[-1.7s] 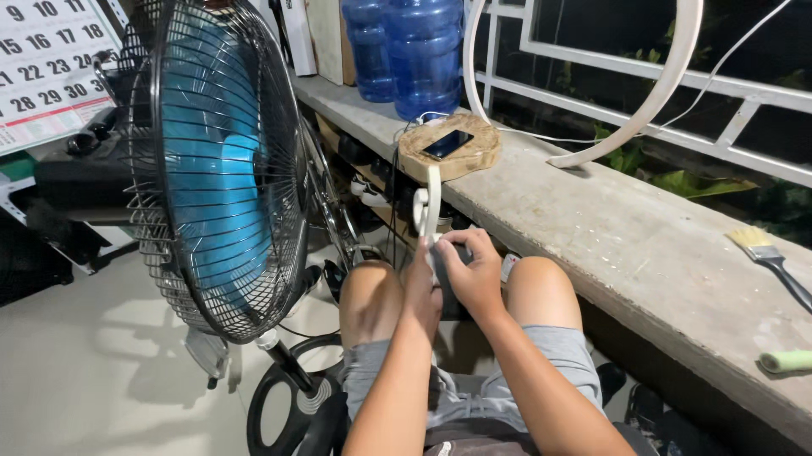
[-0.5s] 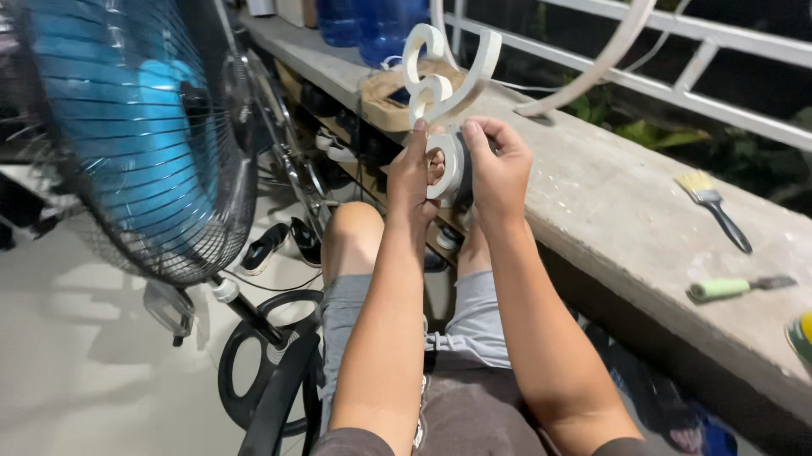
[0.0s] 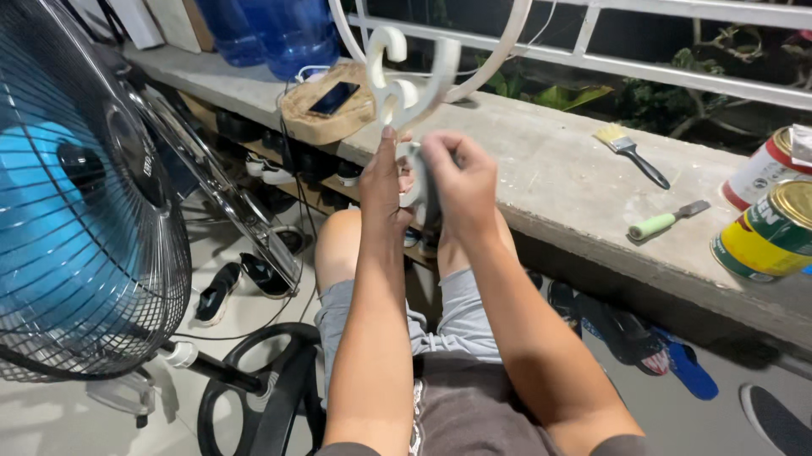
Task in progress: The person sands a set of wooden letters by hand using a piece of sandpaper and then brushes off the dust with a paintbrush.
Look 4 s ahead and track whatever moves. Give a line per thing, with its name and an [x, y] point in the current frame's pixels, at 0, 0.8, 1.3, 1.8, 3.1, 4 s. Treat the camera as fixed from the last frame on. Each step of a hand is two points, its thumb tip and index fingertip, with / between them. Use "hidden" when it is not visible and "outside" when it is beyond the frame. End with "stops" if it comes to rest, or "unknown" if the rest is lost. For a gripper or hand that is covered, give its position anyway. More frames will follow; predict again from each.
white curly wooden letter piece: [406, 111] [382, 128] [395, 128] [402, 133] [384, 130] [387, 140]
dark gray folded sandpaper: [431, 196] [410, 207] [424, 189] [432, 185] [413, 198] [426, 186]
left hand: [391, 127]/[411, 136] [376, 151]/[396, 172] [387, 143]/[411, 164] [390, 145]/[404, 160] [391, 149]/[399, 172] [389, 148]/[401, 161]
right hand: [424, 137]/[425, 135] [399, 161]/[405, 154] [415, 138]/[418, 140] [418, 134]/[419, 133] [403, 161]/[408, 156] [412, 149]/[415, 145]

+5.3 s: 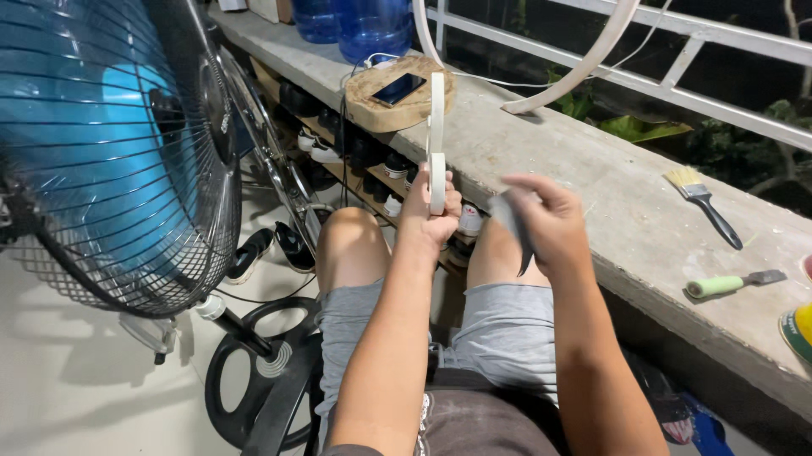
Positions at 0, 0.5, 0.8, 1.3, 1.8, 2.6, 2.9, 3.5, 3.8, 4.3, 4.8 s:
white curly wooden letter piece: [436, 142] [434, 138] [453, 136] [444, 135] [453, 141] [459, 139] [456, 138] [472, 137] [488, 128] [504, 125] [554, 145]
dark gray folded sandpaper: [514, 225] [507, 222] [498, 205] [494, 190] [490, 187] [494, 196] [494, 197] [513, 197] [523, 185] [569, 174] [554, 189]
left hand: [429, 165]/[449, 173] [423, 148]/[434, 163] [441, 147]/[450, 165] [435, 145]/[442, 162] [446, 151]/[448, 168] [447, 150]/[446, 166] [444, 149]/[443, 163] [467, 148]/[466, 167] [476, 137]/[476, 157] [490, 135]/[500, 151] [540, 149]/[545, 161]
right hand: [511, 192]/[506, 172] [509, 186]/[502, 173] [496, 159]/[500, 158] [486, 195]/[484, 163] [493, 195]/[484, 166] [502, 199]/[487, 167] [504, 200]/[489, 170] [524, 196]/[510, 170] [531, 186]/[519, 159] [588, 165]/[575, 157] [601, 165]/[576, 161]

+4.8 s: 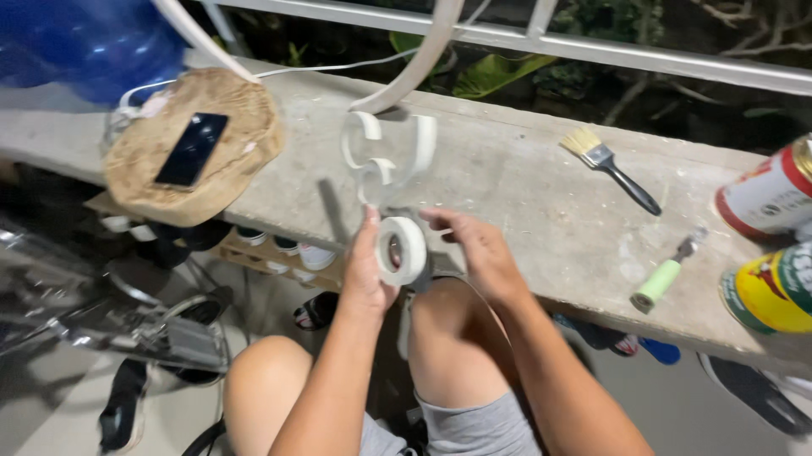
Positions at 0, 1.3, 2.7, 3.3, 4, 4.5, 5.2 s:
white curly wooden letter piece: [388, 193] [261, 211] [265, 210] [265, 211] [270, 218] [264, 217] [250, 208]
dark gray folded sandpaper: [416, 253] [292, 249] [311, 264] [304, 257] [314, 270] [308, 277] [303, 276]
black-handled paintbrush: [605, 163] [470, 197] [417, 167] [447, 172] [544, 175] [446, 183] [368, 186]
left hand: [374, 204]/[388, 215] [253, 229]/[274, 222] [260, 226]/[277, 229] [258, 226]/[273, 223] [263, 231]/[275, 226] [262, 233]/[280, 236] [243, 229]/[270, 236]
right hand: [454, 213]/[424, 209] [476, 182]/[487, 177] [426, 157]/[422, 155] [465, 153]/[462, 152] [556, 155]/[563, 149] [464, 141]/[458, 141] [390, 166]/[386, 163]

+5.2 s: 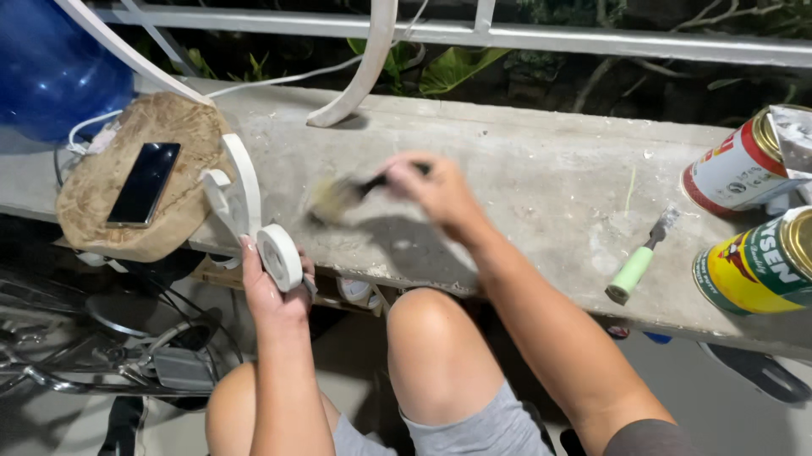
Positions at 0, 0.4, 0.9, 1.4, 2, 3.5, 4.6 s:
white curly wooden letter piece: [249, 213] [263, 219] [325, 182] [339, 164] [359, 200] [367, 232] [373, 219]
dark gray folded sandpaper: [306, 279] [315, 279] [352, 233] [376, 208] [431, 192] [454, 242] [457, 238]
black-handled paintbrush: [363, 187] [333, 208] [517, 159] stops
left hand: [243, 234]/[270, 239] [263, 238]/[286, 237] [315, 198]/[329, 200] [331, 183]/[347, 186] [350, 207]/[362, 220] [403, 294]/[381, 249] [410, 278]/[396, 230]
right hand: [386, 165]/[382, 161] [361, 192]/[353, 188] [485, 203]/[491, 191] [371, 190]/[367, 177] [443, 191]/[430, 175] [472, 242]/[444, 220] [472, 257]/[439, 234]

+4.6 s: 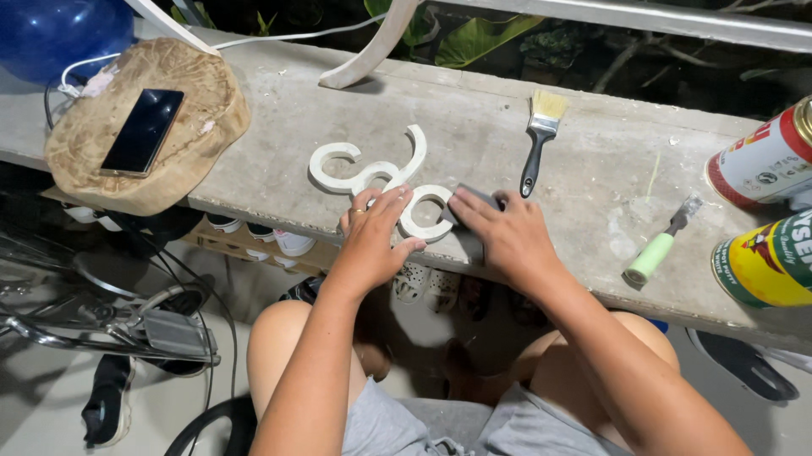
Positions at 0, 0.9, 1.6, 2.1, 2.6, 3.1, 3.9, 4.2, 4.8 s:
dark gray folded sandpaper: [475, 208] [479, 212] [465, 220] [453, 232] [445, 241] [446, 237] [447, 227] [449, 229] [475, 207]
right hand: [489, 228]/[455, 202] [505, 230]/[469, 201] [484, 239]/[443, 216] [475, 244]/[437, 226] [473, 252]/[427, 235] [472, 255]/[433, 230] [466, 247]/[430, 222] [476, 248]/[434, 223] [490, 228]/[458, 197]

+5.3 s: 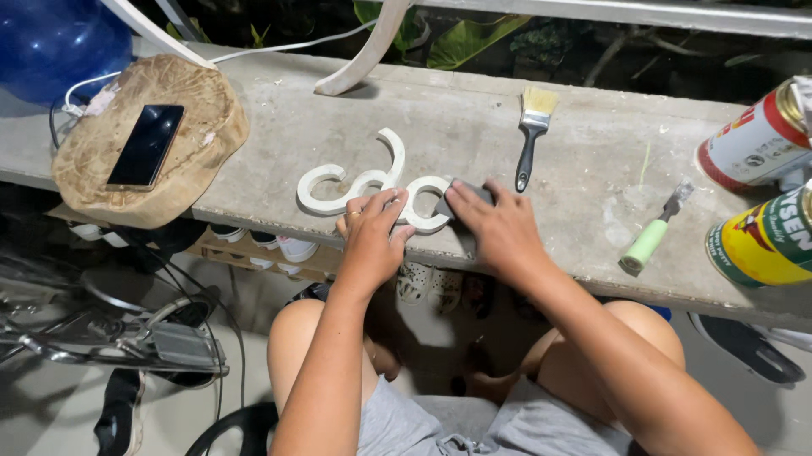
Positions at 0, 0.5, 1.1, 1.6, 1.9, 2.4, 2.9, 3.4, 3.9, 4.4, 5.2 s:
white curly wooden letter piece: [378, 189] [381, 187] [381, 189] [380, 190] [379, 190] [381, 189] [380, 189] [380, 188] [380, 190] [379, 188] [399, 199]
dark gray folded sandpaper: [467, 204] [515, 200] [467, 209] [463, 201] [470, 196] [483, 182] [477, 184] [467, 192] [454, 205] [446, 207] [465, 184]
left hand: [413, 232]/[406, 197] [416, 230]/[406, 199] [425, 228]/[414, 201] [424, 222]/[416, 200] [422, 219]/[417, 203] [423, 219]/[418, 204] [423, 218]/[417, 204] [423, 218]/[417, 204] [422, 218]/[417, 204] [421, 217]/[417, 204] [414, 245]/[426, 202]
right hand: [480, 228]/[448, 193] [517, 202]/[511, 177] [464, 242]/[441, 209] [461, 224]/[442, 200] [464, 224]/[446, 196] [474, 202]/[460, 181] [471, 204]/[452, 187] [466, 221]/[447, 198] [461, 230]/[434, 206] [450, 234]/[427, 213] [466, 205]/[449, 189]

